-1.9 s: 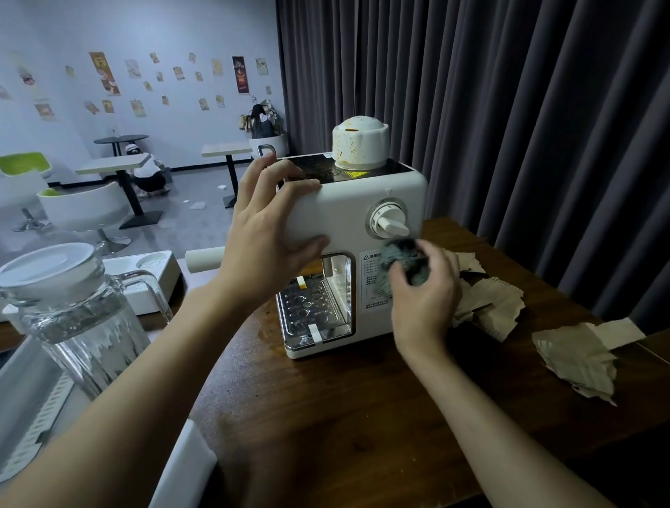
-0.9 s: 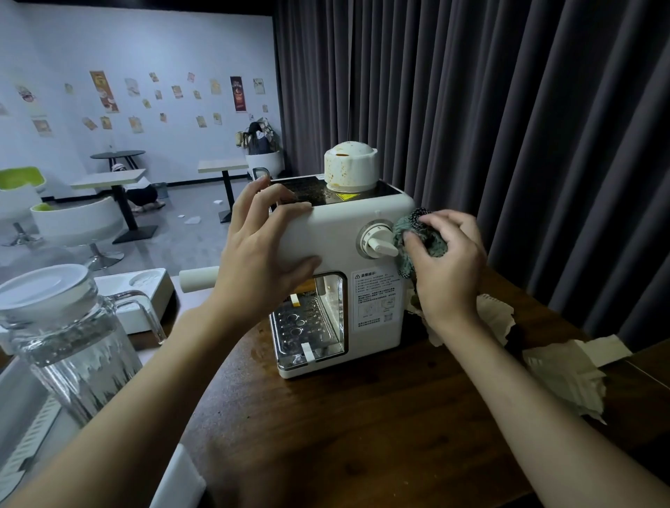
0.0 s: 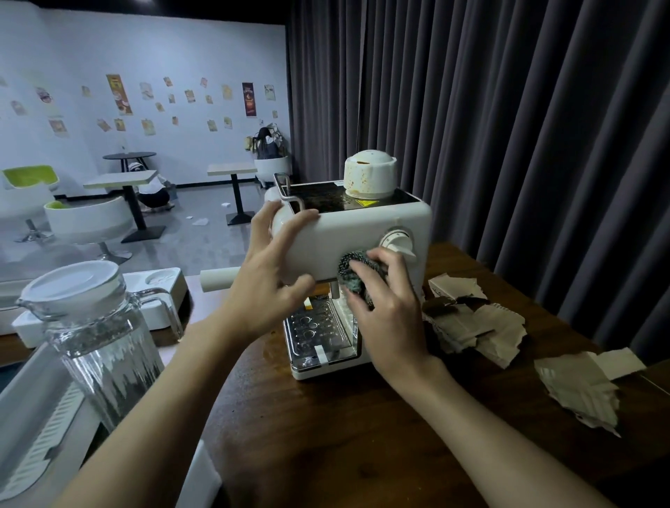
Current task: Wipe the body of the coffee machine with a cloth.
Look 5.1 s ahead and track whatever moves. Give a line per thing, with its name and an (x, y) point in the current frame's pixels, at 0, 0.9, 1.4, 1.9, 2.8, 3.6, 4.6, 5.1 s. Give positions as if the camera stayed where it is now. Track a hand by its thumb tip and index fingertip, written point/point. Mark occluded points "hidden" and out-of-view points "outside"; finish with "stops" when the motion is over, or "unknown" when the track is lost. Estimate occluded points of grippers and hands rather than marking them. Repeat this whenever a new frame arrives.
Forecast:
white coffee machine: (356, 274) (356, 274) (356, 274) (356, 274) (360, 272) (339, 269) (352, 269) (362, 279)
green cloth: (359, 274) (322, 250) (316, 276) (390, 235) (433, 222) (423, 197) (413, 201) (436, 217)
left hand: (309, 278)/(320, 218) (279, 241)/(298, 213) (274, 234)/(299, 213) (325, 230)/(310, 200) (347, 205)/(339, 201) (345, 213)/(317, 208) (403, 229)/(377, 210) (360, 238)/(353, 217)
right hand: (350, 292)/(357, 261) (320, 266)/(320, 236) (315, 290)/(314, 260) (372, 246)/(391, 193) (423, 213)/(426, 184) (411, 183)/(417, 167) (407, 187)/(397, 178) (429, 200)/(426, 186)

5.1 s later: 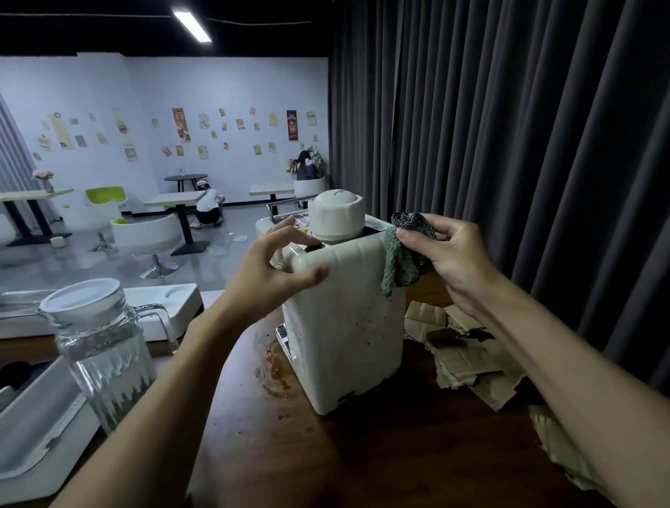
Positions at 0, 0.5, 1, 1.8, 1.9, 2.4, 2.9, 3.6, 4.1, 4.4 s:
green cloth: (406, 249) (408, 259) (365, 254) (327, 268) (327, 271) (323, 277) (319, 283) (364, 279) (308, 300) (369, 296)
left hand: (327, 268)/(322, 248) (319, 268)/(321, 247) (294, 282)/(310, 243) (294, 270)/(308, 240) (294, 269)/(309, 240) (284, 251)/(304, 244) (294, 260)/(303, 243) stops
right hand: (398, 233)/(398, 219) (398, 244)/(403, 225) (358, 272)/(365, 238) (317, 273)/(335, 253) (314, 274)/(333, 255) (325, 283)/(325, 264) (316, 293)/(319, 278) (355, 285)/(364, 274) (301, 305)/(308, 288) (363, 294)/(373, 281)

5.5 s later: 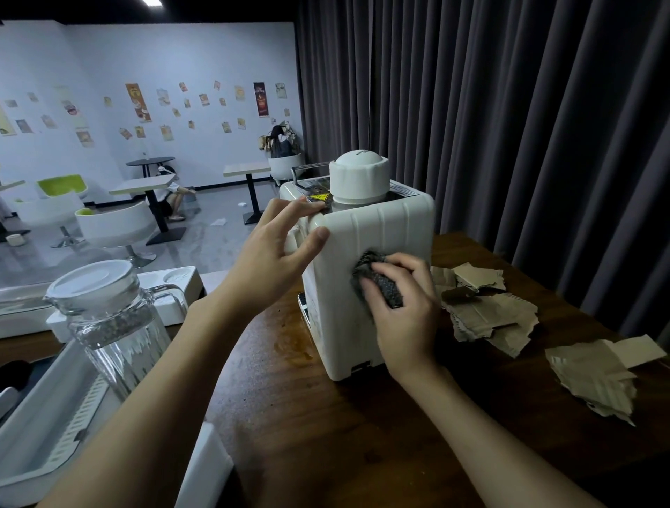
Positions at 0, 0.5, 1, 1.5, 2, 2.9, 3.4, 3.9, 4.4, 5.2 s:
green cloth: (376, 277) (409, 274) (348, 300) (422, 289) (338, 326) (343, 353) (419, 337) (342, 359) (415, 328) (404, 346)
left hand: (325, 227)/(325, 206) (328, 230)/(325, 205) (328, 232)/(323, 206) (334, 237)/(325, 207) (334, 239)/(325, 209) (335, 242)/(323, 209) (335, 241)/(324, 209) (335, 241)/(323, 207) (334, 246)/(324, 203) (397, 366)/(393, 342)
right hand: (370, 280)/(379, 265) (397, 275)/(410, 261) (343, 307)/(348, 293) (412, 288)/(425, 276) (328, 335)/(336, 321) (332, 362)/(339, 350) (414, 335)/(420, 327) (331, 367)/(338, 359) (408, 325)/(416, 313) (431, 328)/(425, 313)

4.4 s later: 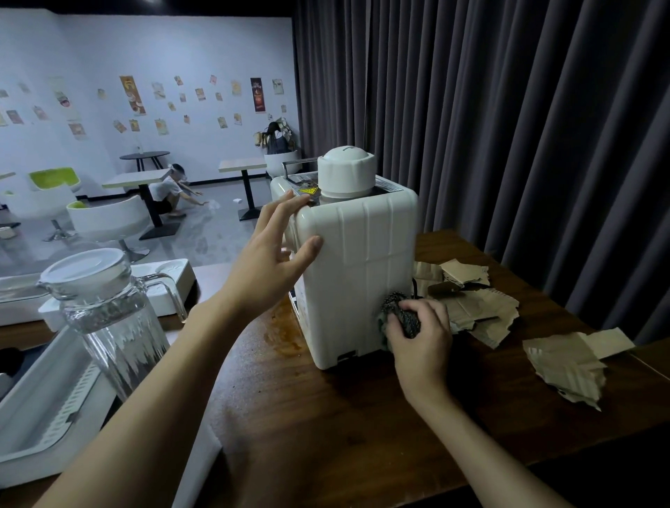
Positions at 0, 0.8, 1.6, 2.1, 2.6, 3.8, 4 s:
green cloth: (399, 318) (384, 333) (400, 353) (380, 312) (361, 333) (372, 338) (381, 341)
left hand: (321, 238)/(312, 197) (376, 350)/(374, 329) (349, 317)/(350, 308) (390, 336)/(366, 296) (350, 297)/(357, 302) (350, 304)/(357, 309) (375, 327)/(372, 328)
right hand: (392, 316)/(399, 305) (410, 317)/(405, 302) (418, 310)/(413, 295) (401, 329)/(396, 259) (373, 331)/(386, 283) (381, 334)/(373, 316) (386, 334)/(367, 320)

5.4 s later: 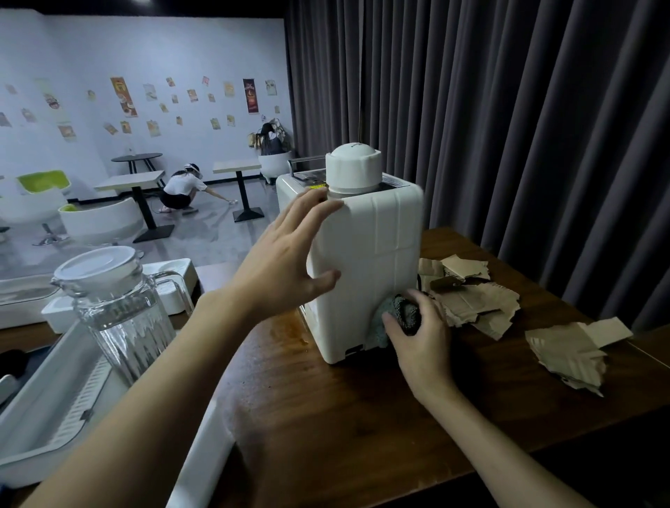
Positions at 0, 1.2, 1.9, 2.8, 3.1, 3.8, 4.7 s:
green cloth: (396, 318) (404, 326) (348, 344) (356, 324) (328, 329) (366, 297) (388, 273)
left hand: (336, 272)/(336, 201) (320, 279)/(323, 201) stops
right hand: (386, 312)/(407, 289) (399, 323)/(414, 306) (342, 353)/(352, 326) (355, 337)/(359, 309) (331, 340)/(326, 320) (368, 303)/(372, 279) (385, 269)/(400, 245)

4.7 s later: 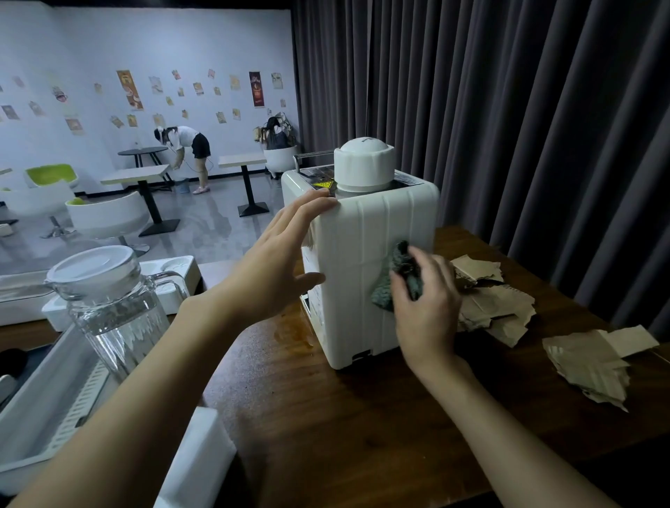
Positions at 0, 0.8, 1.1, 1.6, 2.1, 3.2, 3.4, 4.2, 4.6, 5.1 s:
green cloth: (399, 277) (416, 261) (335, 277) (426, 239) (341, 246) (432, 221) (409, 226) (399, 269) (448, 230) (435, 240)
left hand: (324, 281)/(333, 201) (326, 280)/(333, 202) (326, 281)/(333, 202) (326, 280)/(327, 193) (325, 280)/(327, 194) (327, 279)/(327, 195) (328, 278)/(329, 195) (344, 264)/(330, 198) (352, 239)/(305, 187) (364, 231)/(327, 198)
right hand: (396, 273)/(413, 247) (414, 255)/(429, 235) (339, 278)/(341, 250) (426, 228)/(441, 208) (344, 245)/(343, 214) (433, 211)/(442, 187) (413, 218)/(422, 191) (402, 271)/(402, 243) (444, 222)/(448, 201) (430, 231)/(435, 211)

